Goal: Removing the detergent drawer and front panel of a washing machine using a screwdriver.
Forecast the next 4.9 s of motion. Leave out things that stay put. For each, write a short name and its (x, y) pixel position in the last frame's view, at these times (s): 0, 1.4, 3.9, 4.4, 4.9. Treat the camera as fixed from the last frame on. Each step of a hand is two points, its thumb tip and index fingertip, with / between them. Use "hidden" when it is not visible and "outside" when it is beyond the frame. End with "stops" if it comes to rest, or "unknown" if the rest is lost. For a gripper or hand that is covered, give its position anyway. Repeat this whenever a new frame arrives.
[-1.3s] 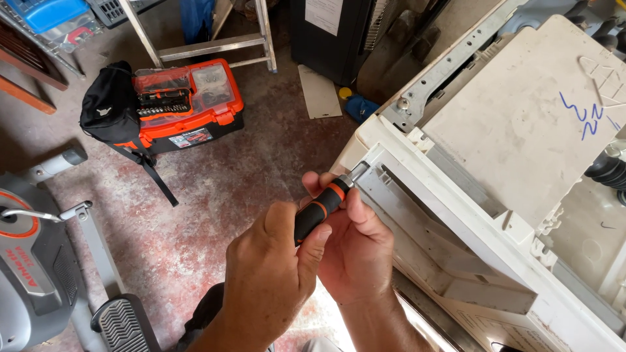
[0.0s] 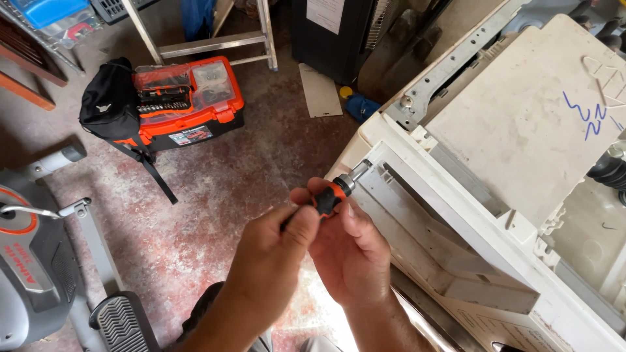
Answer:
left hand: (311, 213)/(309, 221) (333, 229)/(301, 218) (297, 191)/(316, 236) (325, 217)/(307, 235) (326, 221)/(311, 221)
right hand: (347, 209)/(313, 186) (344, 216)/(309, 175) stops

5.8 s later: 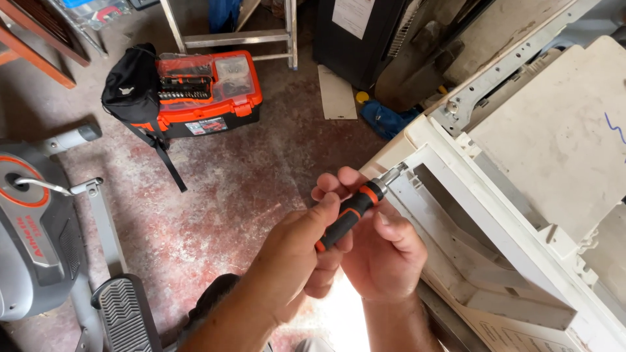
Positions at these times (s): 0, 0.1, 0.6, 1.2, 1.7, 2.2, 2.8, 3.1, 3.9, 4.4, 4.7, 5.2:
black and orange screwdriver: (353, 209) (355, 212) (352, 208) (352, 214) (352, 211) (352, 209) (358, 226) (362, 232) (429, 249) (426, 247) (428, 240) (433, 235)
left hand: (332, 197)/(346, 246) (332, 198)/(343, 245) (345, 223)/(329, 222) (346, 239)/(328, 219) (346, 231)/(331, 219) (328, 221)/(331, 230) (314, 193)/(333, 202) (345, 185)/(368, 188) (363, 201)/(392, 189) (366, 209)/(388, 191) (368, 209)/(392, 188) (381, 197)/(400, 188)
right hand: (379, 219)/(345, 178) (372, 217)/(347, 179) (387, 205)/(353, 181) (385, 204)/(355, 190) (378, 214)/(355, 182) (371, 218)/(347, 182) (377, 215)/(360, 215) (386, 218)/(357, 215) (400, 228)/(414, 233) (399, 229)/(413, 230) (402, 223)/(416, 223) (404, 218)/(419, 214)

